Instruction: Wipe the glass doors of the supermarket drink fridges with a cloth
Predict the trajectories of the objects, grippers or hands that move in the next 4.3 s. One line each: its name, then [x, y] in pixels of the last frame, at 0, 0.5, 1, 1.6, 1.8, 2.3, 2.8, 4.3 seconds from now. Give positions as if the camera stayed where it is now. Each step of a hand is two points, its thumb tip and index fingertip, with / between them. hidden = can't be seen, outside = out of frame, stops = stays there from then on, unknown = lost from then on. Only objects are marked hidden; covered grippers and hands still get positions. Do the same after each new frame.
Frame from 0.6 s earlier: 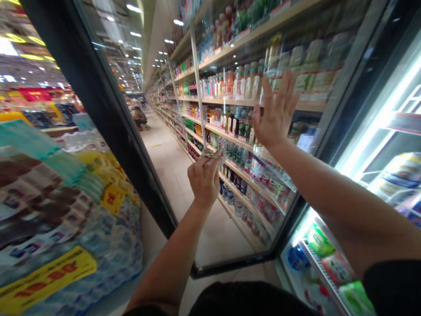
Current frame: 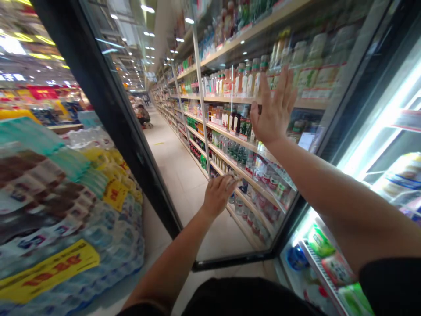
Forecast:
small crumpled pale cloth: [231, 179] [214, 183] [229, 175] [205, 127] [244, 156] [235, 151] [226, 161] [226, 118]
black-framed glass fridge door: [226, 134] [224, 135] [228, 134] [229, 131] [229, 131] [231, 131] hidden [234, 127]
left hand: [228, 182]/[236, 178] [210, 185]/[217, 182] [227, 178]/[235, 173] [214, 141]/[219, 128] [240, 160]/[251, 152] [231, 156]/[246, 147] [220, 168]/[232, 158] [230, 132]/[226, 108]

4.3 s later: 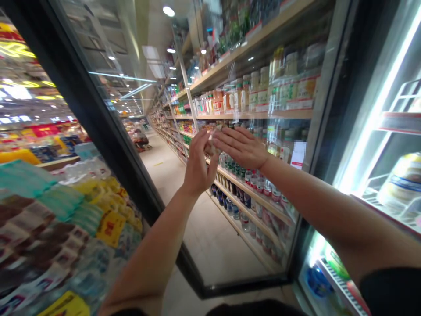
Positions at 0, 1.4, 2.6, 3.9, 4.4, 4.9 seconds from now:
small crumpled pale cloth: [210, 143] [204, 126] [198, 98] [215, 108] [234, 118] [228, 133]
black-framed glass fridge door: [222, 150] [204, 150] [205, 147] stops
left hand: [216, 157]/[208, 134] [192, 160]/[181, 141] stops
right hand: [227, 152]/[212, 145] [210, 134]/[200, 118] [204, 108]/[189, 92] [223, 124]/[209, 108] [237, 133]/[225, 115] [232, 147]/[218, 131]

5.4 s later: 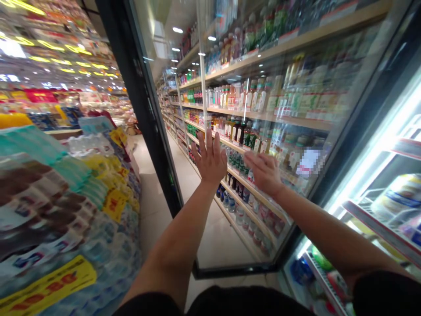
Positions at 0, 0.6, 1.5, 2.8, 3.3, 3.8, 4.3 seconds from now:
small crumpled pale cloth: [251, 161] [245, 134] [261, 80] [253, 137] [239, 170] [236, 168] [235, 176]
right hand: [254, 167]/[243, 158] [250, 144]/[238, 132] [260, 98]/[252, 79] [255, 149]/[245, 137] [243, 181]/[232, 175] [238, 179]/[227, 172] [238, 183]/[228, 177]

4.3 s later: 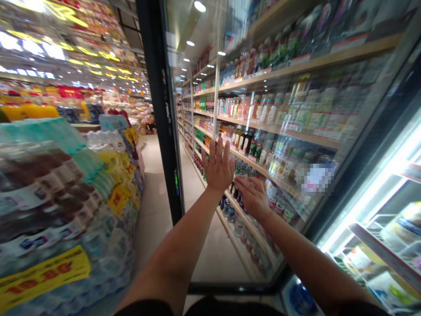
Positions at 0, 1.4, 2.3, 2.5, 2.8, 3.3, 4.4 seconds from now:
small crumpled pale cloth: [241, 183] [245, 146] [267, 98] [269, 95] [282, 96] [283, 134] [232, 197]
right hand: [243, 190]/[233, 183] [252, 152]/[241, 139] [267, 112]/[260, 95] [264, 110]/[262, 88] [278, 114]/[272, 93] [278, 147]/[275, 129] [237, 205]/[227, 201]

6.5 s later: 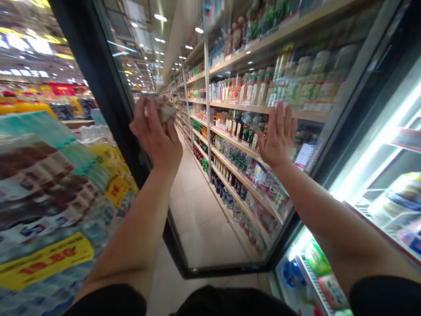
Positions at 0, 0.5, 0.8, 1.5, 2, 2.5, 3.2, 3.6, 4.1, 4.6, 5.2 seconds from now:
small crumpled pale cloth: [163, 113] [170, 98] [209, 112] [229, 113] [205, 80] [186, 53] [210, 137] [217, 170] [186, 164] [180, 147] [239, 186]
left hand: [173, 123]/[158, 102] [195, 117]/[192, 96] [210, 125]/[217, 110] [228, 128]/[238, 114] [213, 91]/[211, 76] [202, 74]/[201, 47] [208, 148]/[221, 139] [211, 176]/[225, 174] [194, 175]/[201, 165] [198, 161]/[192, 146] [231, 188]/[248, 187]

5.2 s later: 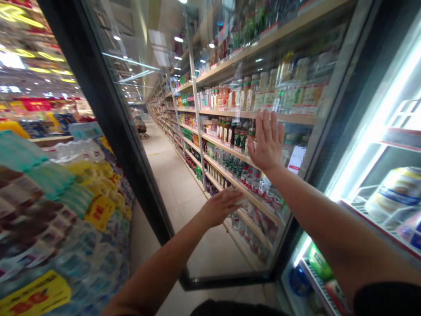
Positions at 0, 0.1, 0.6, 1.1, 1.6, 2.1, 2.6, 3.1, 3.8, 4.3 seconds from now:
small crumpled pale cloth: [237, 197] [222, 193] [187, 206] [181, 206] [191, 209] [199, 200] [208, 181] [196, 145] [188, 113] [208, 85]
left hand: [228, 200]/[246, 197] [217, 201]/[233, 197] [191, 214]/[197, 206] [187, 215]/[189, 206] [195, 219]/[201, 208] [201, 208]/[208, 198] [204, 188]/[215, 179] [202, 160]/[208, 145] [199, 129]/[197, 109] [207, 107]/[215, 82]

